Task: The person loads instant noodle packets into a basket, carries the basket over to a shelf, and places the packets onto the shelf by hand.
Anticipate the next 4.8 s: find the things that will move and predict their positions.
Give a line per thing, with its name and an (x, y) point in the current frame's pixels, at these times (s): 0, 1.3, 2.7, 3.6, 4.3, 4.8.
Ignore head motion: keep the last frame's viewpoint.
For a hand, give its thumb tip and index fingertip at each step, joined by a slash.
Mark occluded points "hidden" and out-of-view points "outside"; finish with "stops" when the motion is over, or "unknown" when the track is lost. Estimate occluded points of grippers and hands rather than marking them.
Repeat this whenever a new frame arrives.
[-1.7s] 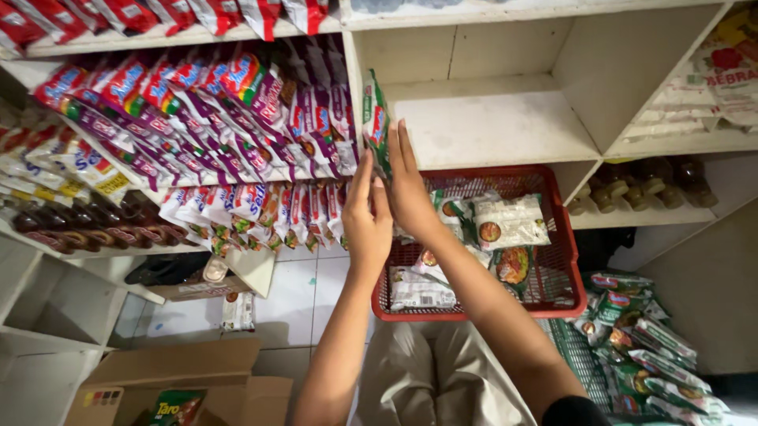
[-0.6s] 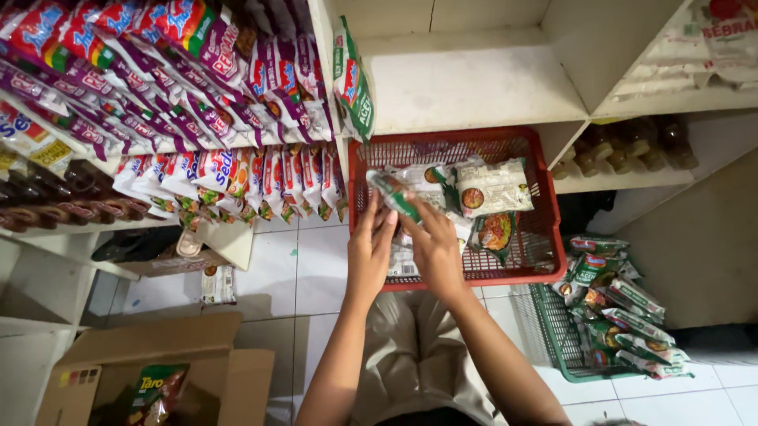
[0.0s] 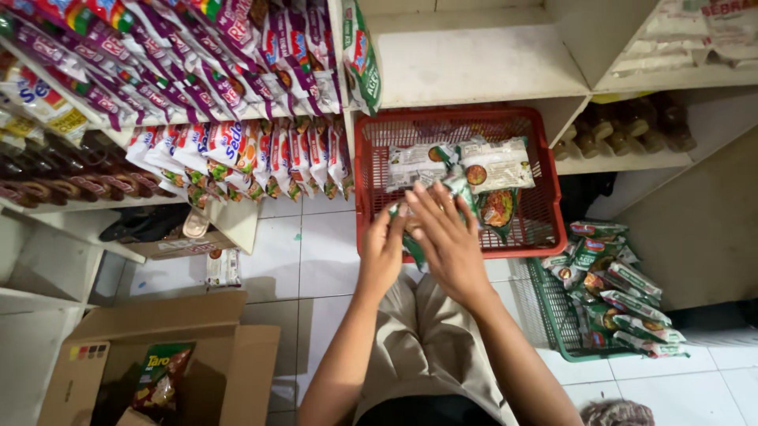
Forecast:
green Indomie Aceh noodle packet: (426, 219) (447, 211) (442, 209) (454, 206) (454, 193) (445, 193)
left hand: (399, 211)/(409, 202) (413, 193)/(407, 187) (400, 184)/(401, 183) (426, 183)/(420, 159) (450, 177)/(451, 169) (404, 174)/(403, 158)
right hand: (427, 226)/(418, 194) (488, 201)/(479, 195) (491, 199)/(484, 194) (477, 206)/(475, 196) (453, 204)/(469, 159) (478, 184)/(475, 179)

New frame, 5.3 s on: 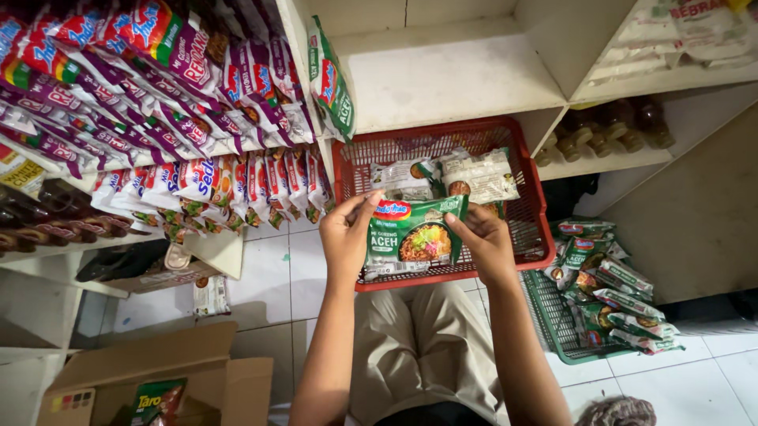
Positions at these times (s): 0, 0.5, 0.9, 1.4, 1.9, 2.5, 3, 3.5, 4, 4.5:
green Indomie Aceh noodle packet: (413, 232) (414, 225) (417, 223) (402, 188) (358, 82) (347, 72) (349, 73) stops
green Indomie Aceh noodle packet: hidden hidden hidden (412, 228) (412, 228) (412, 228) (412, 228) (412, 228) (412, 228) (437, 220)
left hand: (375, 199)/(377, 191) (376, 202)/(375, 194) (369, 197)/(372, 202) (362, 191)/(367, 194) (346, 110)/(343, 99) (354, 134)/(341, 96) (349, 147)/(340, 102) (352, 165)/(342, 128) (402, 213)/(389, 190) (409, 215)/(397, 200)
right hand: (450, 220)/(448, 207) (463, 209)/(453, 207) (468, 197)/(462, 215) (435, 212)/(449, 184) (362, 151)/(380, 84) (352, 135)/(367, 77) (360, 131)/(368, 72) (374, 155)/(383, 102) (431, 233)/(436, 204) (435, 235)/(447, 207)

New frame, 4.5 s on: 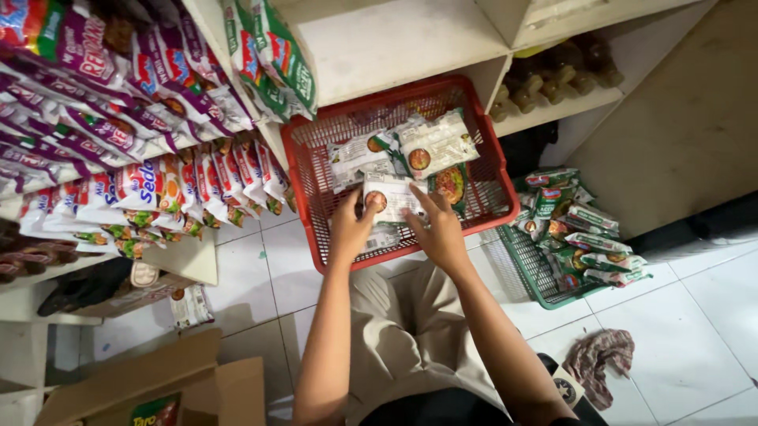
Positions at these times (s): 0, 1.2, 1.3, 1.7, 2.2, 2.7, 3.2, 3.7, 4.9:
green Indomie Aceh noodle packet: (394, 199) (516, 161) (511, 164) (483, 188) (516, 202) (617, 225) (733, 264) outside (757, 257)
left hand: (375, 197)/(362, 183) (442, 168)/(440, 161) (439, 168)/(435, 159) (409, 186)/(404, 188) (436, 183)/(431, 184) (517, 198)/(515, 199) (590, 228)/(588, 230) (633, 248)/(639, 243) (609, 221)/(606, 225)
right hand: (404, 214)/(413, 184) (517, 188)/(504, 183) (511, 189)/(499, 185) (509, 197)/(506, 197) (528, 219)/(526, 219) (599, 260)/(598, 250) (689, 309)/(686, 307) (723, 331)/(707, 322) (708, 312)/(705, 307)

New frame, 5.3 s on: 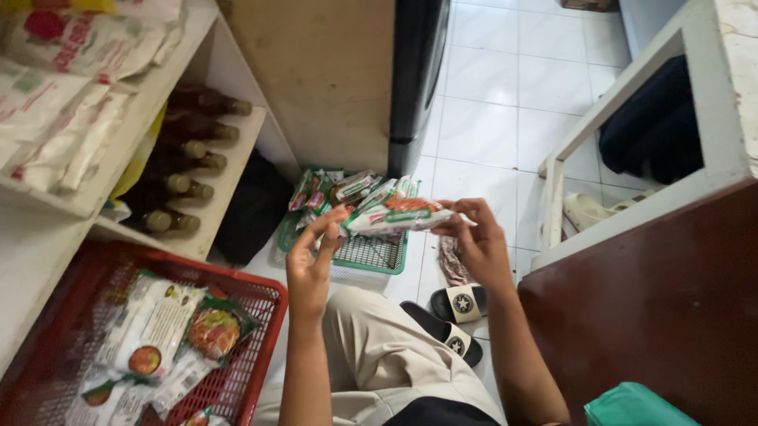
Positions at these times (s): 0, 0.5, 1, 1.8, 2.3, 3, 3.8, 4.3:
green Indomie Aceh noodle packet: (397, 217) (399, 221) (384, 229) (360, 243) (369, 249) (317, 269) outside outside
left hand: (334, 229)/(338, 217) (345, 231)/(343, 214) (336, 234)/(333, 219) (296, 245)/(305, 238) (300, 245)/(312, 238) (226, 291)/(243, 274) outside outside
right hand: (453, 217)/(450, 210) (456, 225)/(454, 221) (434, 228)/(441, 190) (395, 241)/(387, 228) (412, 233)/(402, 233) (363, 244)/(353, 245) outside outside

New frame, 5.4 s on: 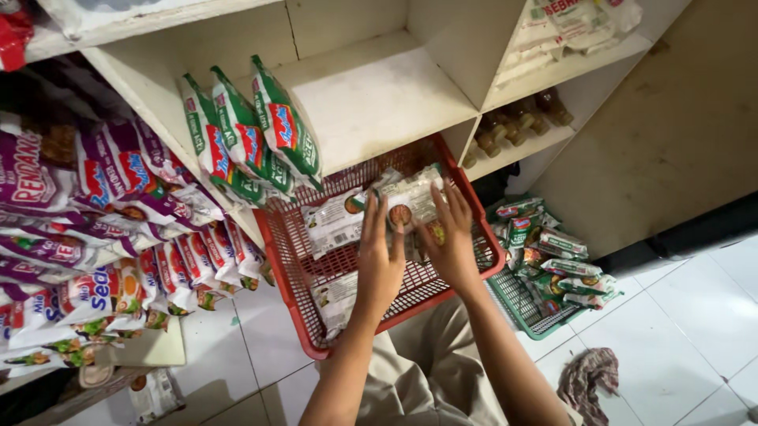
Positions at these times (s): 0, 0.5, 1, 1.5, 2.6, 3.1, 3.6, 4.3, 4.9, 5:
green Indomie Aceh noodle packet: (413, 199) (427, 199) (473, 245) (496, 256) (509, 263) (521, 260) (544, 263) (563, 273) (589, 273) (591, 274)
left hand: (398, 225)/(384, 194) (413, 226)/(397, 194) (448, 235)/(435, 218) (471, 244)/(464, 217) (482, 234)/(478, 217) (492, 227)/(492, 215) (509, 222)/(514, 217) (524, 232)/(529, 231) (549, 232)/(557, 233) (552, 232)/(560, 233)
right hand: (416, 223)/(434, 182) (437, 232)/(456, 192) (503, 246)/(506, 227) (541, 255)/(538, 239) (559, 263)/(554, 259) (577, 262)/(569, 255) (600, 265)/(595, 261) (627, 281)/(615, 270) (663, 286)/(646, 280) (664, 287)/(646, 281)

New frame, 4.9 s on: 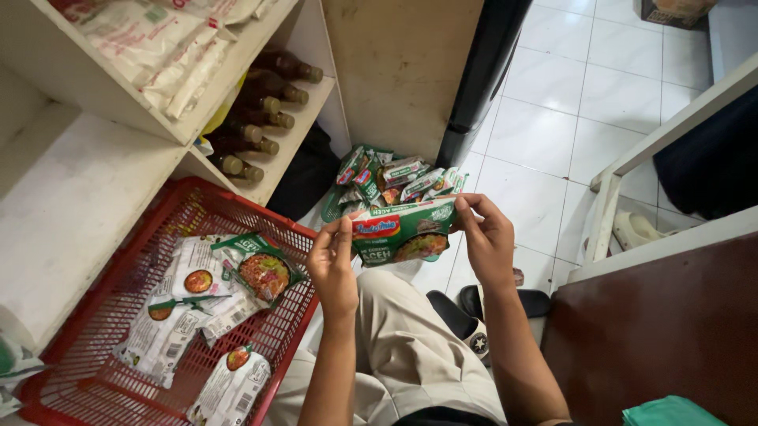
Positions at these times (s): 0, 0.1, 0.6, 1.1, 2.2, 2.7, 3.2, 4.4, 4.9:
green Indomie Aceh noodle packet: (402, 233) (404, 232) (411, 226) (419, 214) (422, 223) (414, 208) (433, 206) (365, 216) (359, 224)
left hand: (344, 224)/(354, 216) (347, 221)/(357, 214) (356, 212)/(365, 206) (364, 195)/(375, 190) (366, 204)/(375, 200) (442, 220)/(431, 183) (446, 217)/(428, 174) (321, 258)/(313, 238) (304, 255)/(309, 250)
right hand: (461, 201)/(449, 202) (463, 201)/(451, 201) (463, 202)/(451, 191) (475, 193)/(461, 185) (474, 198)/(458, 195) (460, 199)/(449, 192) (466, 194)/(461, 190) (411, 229)/(408, 205) (416, 221)/(414, 226)

